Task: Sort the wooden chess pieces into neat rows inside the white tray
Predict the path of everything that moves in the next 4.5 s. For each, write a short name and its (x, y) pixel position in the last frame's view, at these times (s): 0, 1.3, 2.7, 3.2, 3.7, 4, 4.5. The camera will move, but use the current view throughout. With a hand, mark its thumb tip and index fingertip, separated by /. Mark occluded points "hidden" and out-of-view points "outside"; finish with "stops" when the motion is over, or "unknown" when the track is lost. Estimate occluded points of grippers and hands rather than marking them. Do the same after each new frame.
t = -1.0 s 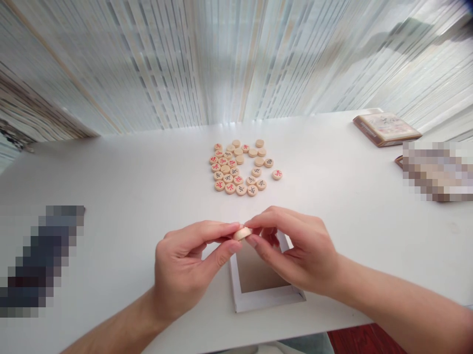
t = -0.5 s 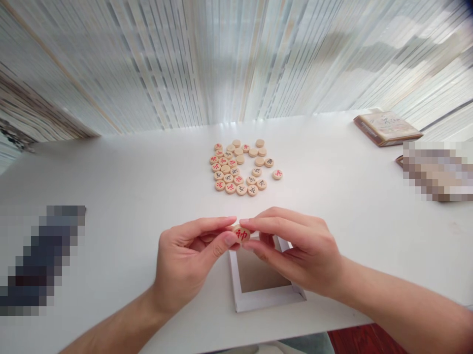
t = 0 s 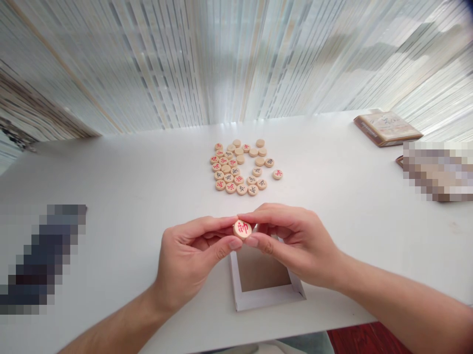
wooden chess piece with red 帅 character: (242, 229) (243, 233) (251, 244) (252, 251) (257, 250) (252, 251) (253, 254)
left hand: (244, 239)/(243, 220) (239, 234)/(249, 230) (250, 254)/(263, 232) (259, 267)/(264, 241) (262, 272)/(261, 249) (256, 267)/(258, 241) (258, 268)/(260, 244)
right hand: (245, 238)/(230, 226) (249, 234)/(245, 237) (241, 263)/(253, 250) (241, 280)/(256, 261) (240, 272)/(261, 268) (250, 253)/(257, 263) (245, 278)/(256, 263)

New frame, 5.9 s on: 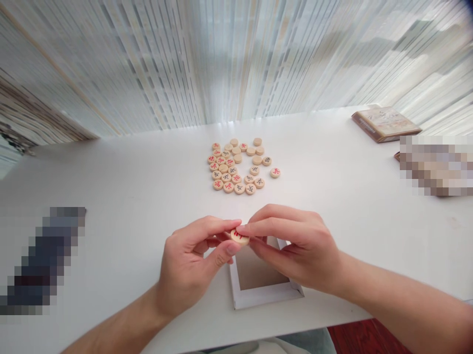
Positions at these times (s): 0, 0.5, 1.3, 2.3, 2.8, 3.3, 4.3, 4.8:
left hand: (240, 243)/(245, 225) (238, 232)/(238, 223) (219, 212)/(227, 218) (221, 215)/(229, 219) (217, 213)/(225, 215) (189, 197)/(198, 203) (209, 207)/(212, 216) (210, 208)/(213, 216)
right hand: (250, 239)/(235, 240) (246, 236)/(229, 229) (239, 243)/(233, 239) (236, 243)/(233, 240) (242, 231)/(240, 224) (276, 168)/(274, 174) (279, 165)/(277, 173) (272, 172)/(270, 178)

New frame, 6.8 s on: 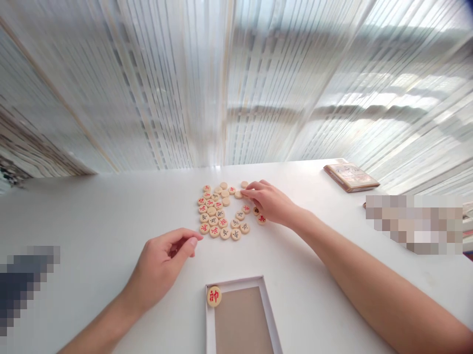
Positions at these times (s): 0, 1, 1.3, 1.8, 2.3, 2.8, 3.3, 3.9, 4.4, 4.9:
wooden chess piece with red character: (245, 193) (258, 203) (253, 207) hidden hidden hidden (253, 212) stops
wooden chess piece with red character: (238, 195) (238, 195) (238, 195) (239, 194) (247, 199) (245, 204) stops
wooden chess piece with black character: (244, 184) (244, 184) (244, 184) (244, 184) (244, 184) (244, 184) (245, 183) (254, 192) (252, 199) (252, 200)
wooden chess piece with black character: (226, 202) (230, 197) (232, 205) (234, 209) stops
wooden chess piece with black character: (225, 194) hidden hidden (227, 192) (229, 195) (228, 201) stops
left hand: (196, 239)/(199, 245) (229, 197)/(229, 208) (231, 197)/(231, 208) (226, 192)/(231, 195) (230, 195)/(228, 204) (229, 194)/(229, 203) (215, 203)/(218, 210) (212, 214)/(211, 212) (210, 207)/(212, 210) (209, 184)/(212, 187)
right hand: (253, 198)/(242, 200) (255, 207)/(255, 212) (254, 204)/(260, 214) (243, 197)/(236, 197) (245, 201)/(246, 207) (246, 197)/(248, 205) (255, 189)/(240, 182) (253, 193)/(249, 195) stops

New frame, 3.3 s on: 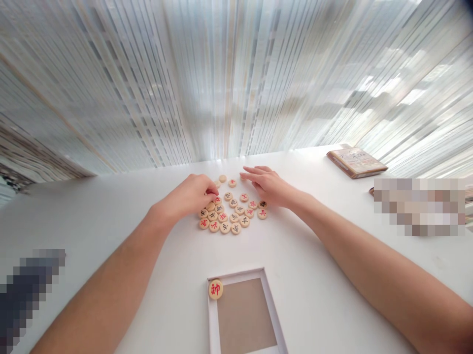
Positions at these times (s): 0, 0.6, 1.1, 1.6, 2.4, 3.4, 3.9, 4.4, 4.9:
wooden chess piece with black 士 character: (217, 183) (217, 183) (217, 183) (217, 183) (220, 184) (214, 214) (208, 243) (221, 294) (221, 304)
wooden chess piece with black character: (244, 176) (253, 184) (251, 192) (251, 192) (251, 192) (251, 192) hidden hidden hidden
left hand: (214, 198)/(217, 204) (211, 209)/(210, 207) (209, 202)/(211, 205) (207, 179)/(210, 182) (222, 180)/(218, 190) (227, 170)/(219, 168) (215, 240)/(214, 231) (230, 298)/(234, 279) (229, 308)/(234, 297)
right hand: (254, 181)/(239, 175) (252, 185)/(248, 188) (252, 186)/(250, 190) (251, 184)/(249, 189) (249, 182)/(244, 183) (247, 183)/(242, 183) (221, 231)/(224, 240) (215, 301)/(227, 293) (215, 318)/(227, 305)

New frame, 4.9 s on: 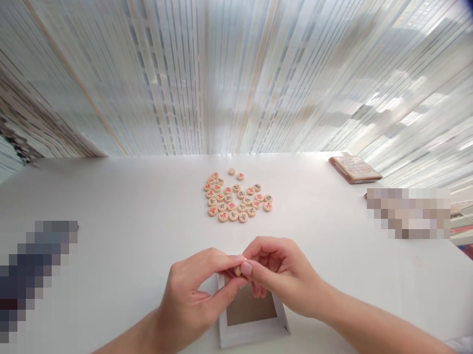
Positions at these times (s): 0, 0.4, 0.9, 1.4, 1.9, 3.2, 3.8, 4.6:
wooden chess piece with black 士 character: (239, 269) (243, 268) (244, 265) (247, 264) (244, 263) (251, 269) (244, 261) (246, 265)
left hand: (242, 277)/(250, 265) (238, 267)/(247, 267) (241, 269)/(247, 261) (246, 275)/(253, 261) (245, 274)/(252, 255) (246, 281)/(262, 259) (244, 271)/(256, 253) (245, 274)/(256, 258)
right hand: (234, 279)/(241, 274) (236, 282)/(236, 275) (234, 288)/(239, 266) (236, 284)/(246, 270) (240, 286)/(246, 266) (238, 297)/(251, 272) (242, 288)/(243, 265) (240, 282)/(247, 272)

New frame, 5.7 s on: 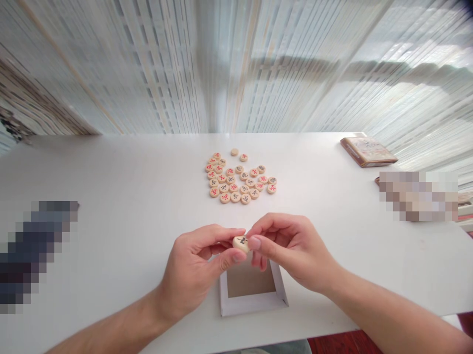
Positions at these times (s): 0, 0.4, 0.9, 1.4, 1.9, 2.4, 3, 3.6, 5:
left hand: (249, 252)/(248, 236) (243, 251)/(250, 227) (250, 263)/(260, 245) (239, 250)/(255, 233) (234, 245)/(244, 244) (235, 243)/(236, 239) (213, 212)/(218, 217) (221, 220)/(226, 225) (204, 203)/(212, 200)
right hand: (244, 253)/(249, 246) (241, 255)/(247, 248) (242, 267)/(253, 259) (245, 259)/(237, 242) (243, 261)/(236, 241) (247, 253)/(239, 243) (247, 251)/(243, 249) (244, 248)/(239, 250) (269, 190)/(263, 191)

